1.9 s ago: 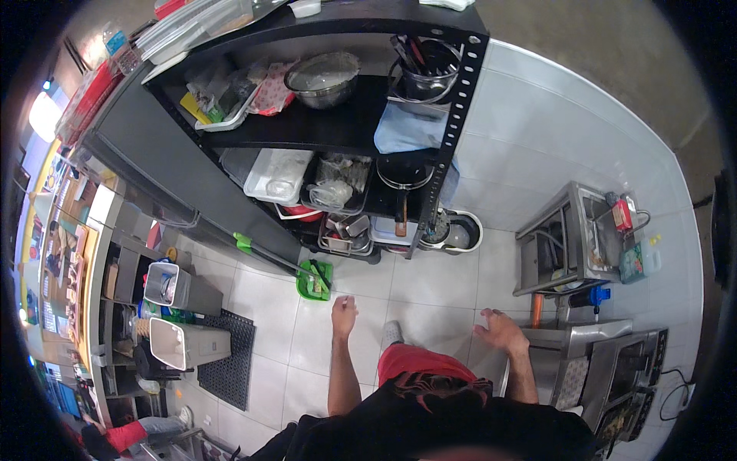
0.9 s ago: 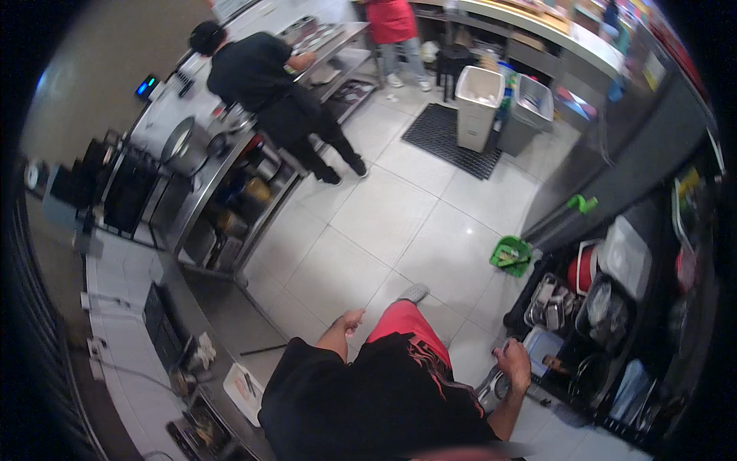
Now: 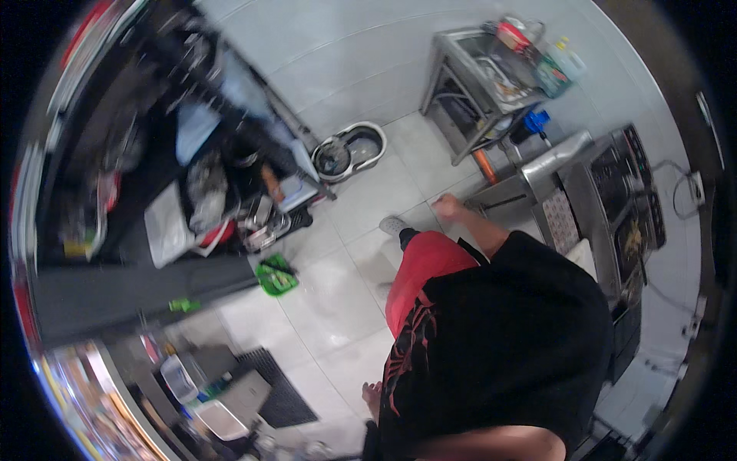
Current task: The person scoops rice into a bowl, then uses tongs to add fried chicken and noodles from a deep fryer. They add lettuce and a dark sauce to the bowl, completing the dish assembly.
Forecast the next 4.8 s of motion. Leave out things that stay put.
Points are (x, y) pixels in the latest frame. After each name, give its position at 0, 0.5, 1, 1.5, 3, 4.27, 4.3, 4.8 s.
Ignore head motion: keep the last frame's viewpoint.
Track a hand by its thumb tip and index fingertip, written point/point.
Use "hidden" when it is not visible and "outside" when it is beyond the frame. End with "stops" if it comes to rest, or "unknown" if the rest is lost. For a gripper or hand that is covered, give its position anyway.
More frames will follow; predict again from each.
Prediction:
left hand: (362, 379)/(368, 379) (336, 250)/(335, 253) (345, 174)/(342, 185) (369, 238)/(377, 246) (434, 304)/(439, 297) (434, 376)/(441, 369) (435, 378)/(442, 370) (427, 377)/(434, 375)
right hand: (432, 205)/(437, 210) (448, 146)/(445, 150) (470, 95)/(464, 99) (430, 73)/(428, 79) (374, 183)/(379, 177) (380, 285)/(385, 276) (383, 283)/(387, 275) (353, 235)/(360, 237)

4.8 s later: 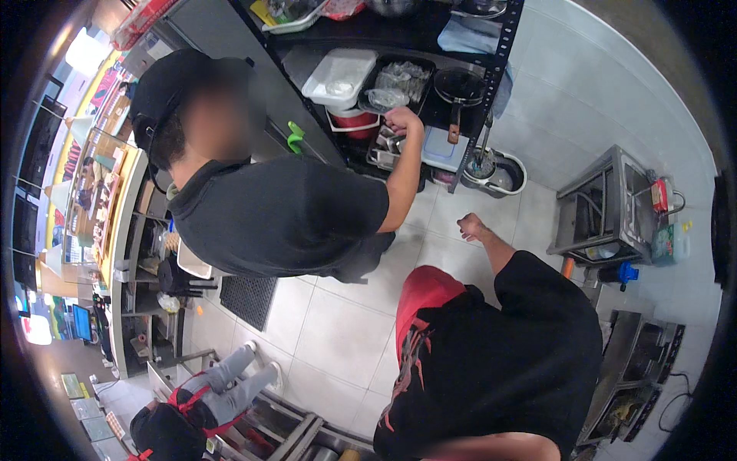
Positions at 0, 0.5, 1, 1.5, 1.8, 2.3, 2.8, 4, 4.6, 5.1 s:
small rectangular steel pan: hidden (405, 143) (405, 143) (405, 143) (405, 143) (405, 143) (406, 142) (427, 135) (439, 137) (405, 137)
small rectangular steel pan: hidden hidden hidden hidden hidden (386, 144) (386, 144) (386, 144) (380, 142) (402, 154)
left hand: (395, 376)/(401, 380) (379, 368)/(381, 368) (439, 347)/(442, 347) (420, 347)/(423, 348) (406, 314)/(402, 318) (439, 286)/(433, 293) (432, 306)/(424, 308) (427, 210)/(412, 208) (389, 141)/(386, 143) (387, 138)/(391, 146)
right hand: (458, 221)/(460, 228) (452, 205)/(458, 212) (444, 198)/(452, 199) (448, 209)/(453, 206) (441, 193)/(446, 193) (433, 182)/(441, 187) (402, 150)/(406, 149) (433, 137)/(435, 135) (451, 139)/(453, 139) (416, 137)/(416, 137)

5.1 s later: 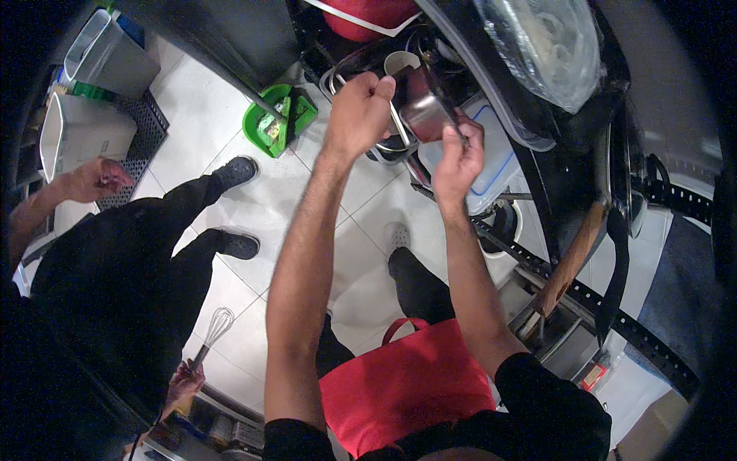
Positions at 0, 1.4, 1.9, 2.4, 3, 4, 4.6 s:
small rectangular steel pan: (430, 106) (400, 157) (408, 93) (386, 73) (388, 79) (399, 97) (399, 97)
small rectangular steel pan: (391, 119) (394, 107) (397, 86) (375, 66) (375, 75) (388, 101) (388, 101)
white rice paddle: hidden hidden (455, 53) (455, 53) (452, 50) (385, 353) (424, 403)
left hand: (390, 81)/(385, 101) (357, 128)/(374, 144) (384, 98)/(385, 120) (395, 84)/(381, 96) (393, 111)/(384, 99) (293, 366)/(292, 367) (295, 346)/(298, 347)
right hand: (453, 129)/(451, 126) (424, 168)/(416, 158) (491, 86)/(488, 86) (485, 68)/(471, 59) (486, 56)/(475, 47) (380, 394)/(364, 375) (414, 398)/(393, 380)

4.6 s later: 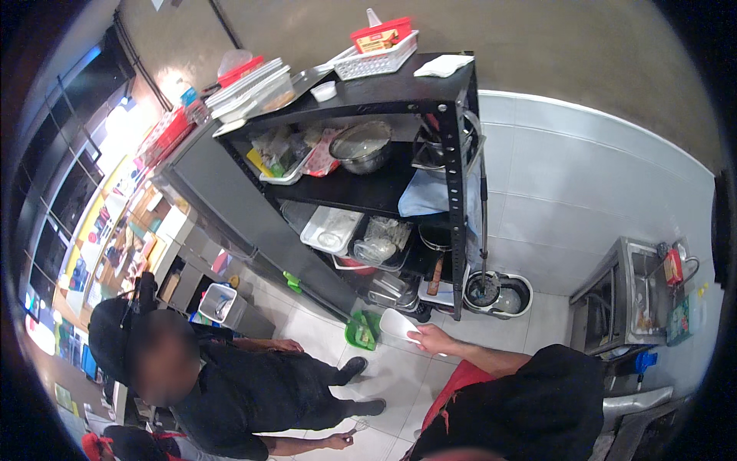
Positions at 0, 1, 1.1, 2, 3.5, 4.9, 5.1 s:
white rice paddle: (400, 326) (559, 186) (559, 189) (458, 324) hidden hidden hidden
white plastic measuring cup: (374, 20) (374, 20) (375, 23) hidden outside hidden hidden
left hand: (413, 419)/(417, 424) (366, 14)/(351, 24) (364, 15)/(351, 27) unknown
right hand: (407, 335)/(409, 343) (554, 213)/(548, 209) (554, 216)/(548, 212) (483, 326)/(489, 331) outside unknown

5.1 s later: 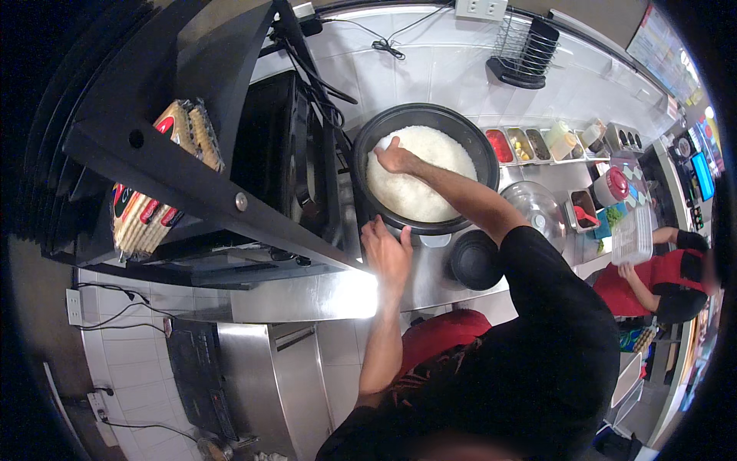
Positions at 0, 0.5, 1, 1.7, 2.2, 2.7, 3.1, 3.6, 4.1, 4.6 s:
white plastic measuring cup: (382, 150) (408, 203) (453, 151) (485, 251) (481, 261) (484, 247) (496, 260) (498, 255) (486, 159) (584, 273)
black bowl: (477, 260) (477, 260) (477, 259) (473, 260) (475, 261) (476, 261) (476, 261) (477, 262) (478, 262) (494, 256)
left hand: (405, 230)/(376, 218) (403, 231)/(376, 224) (457, 277)/(441, 267) (455, 278)/(445, 257) (455, 279)/(444, 256) (457, 281)/(444, 256) (458, 281)/(443, 256) (458, 282)/(445, 257) (460, 282)/(453, 260) (536, 229)/(534, 216)
right hand: (377, 148)/(400, 141) (398, 191)/(409, 197) (460, 141)/(459, 162) (480, 260)/(497, 245) (476, 278)/(487, 258) (477, 259)/(494, 243) (485, 266)/(505, 258) (494, 260)/(506, 250) (499, 170)/(501, 164) (597, 280)/(580, 275)

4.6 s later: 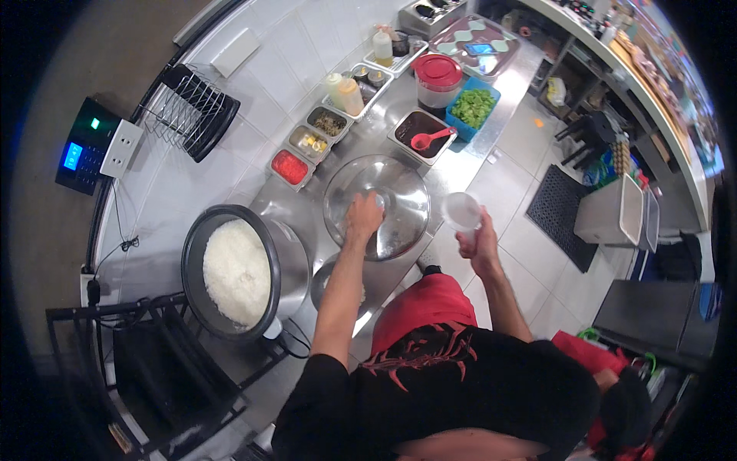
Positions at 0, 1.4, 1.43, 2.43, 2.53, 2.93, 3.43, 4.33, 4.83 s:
white plastic measuring cup: (462, 212) (481, 163) (480, 162) (258, 212) (207, 251) (201, 279) (201, 279) hidden hidden
black bowl: (336, 286) (336, 286) (336, 286) (343, 292) (343, 292) (343, 296) (359, 280) (479, 428) (496, 452)
steel rice cooker lid: (377, 207) (221, 277) (222, 276) stops
left hand: (380, 208)/(370, 195) (207, 279)/(196, 277) (207, 279)/(197, 278) (355, 315)/(351, 313) (358, 314)/(350, 312) (361, 319)/(345, 316) (375, 310)/(358, 301) (503, 423)/(488, 423) (517, 448)/(507, 449)
right hand: (483, 208)/(461, 214) (501, 158)/(479, 169) (500, 158)/(478, 169) (276, 213)/(267, 192) (225, 255)/(212, 231) (228, 271)/(208, 244) (476, 192)/(474, 189) (404, 411)/(393, 405) outside

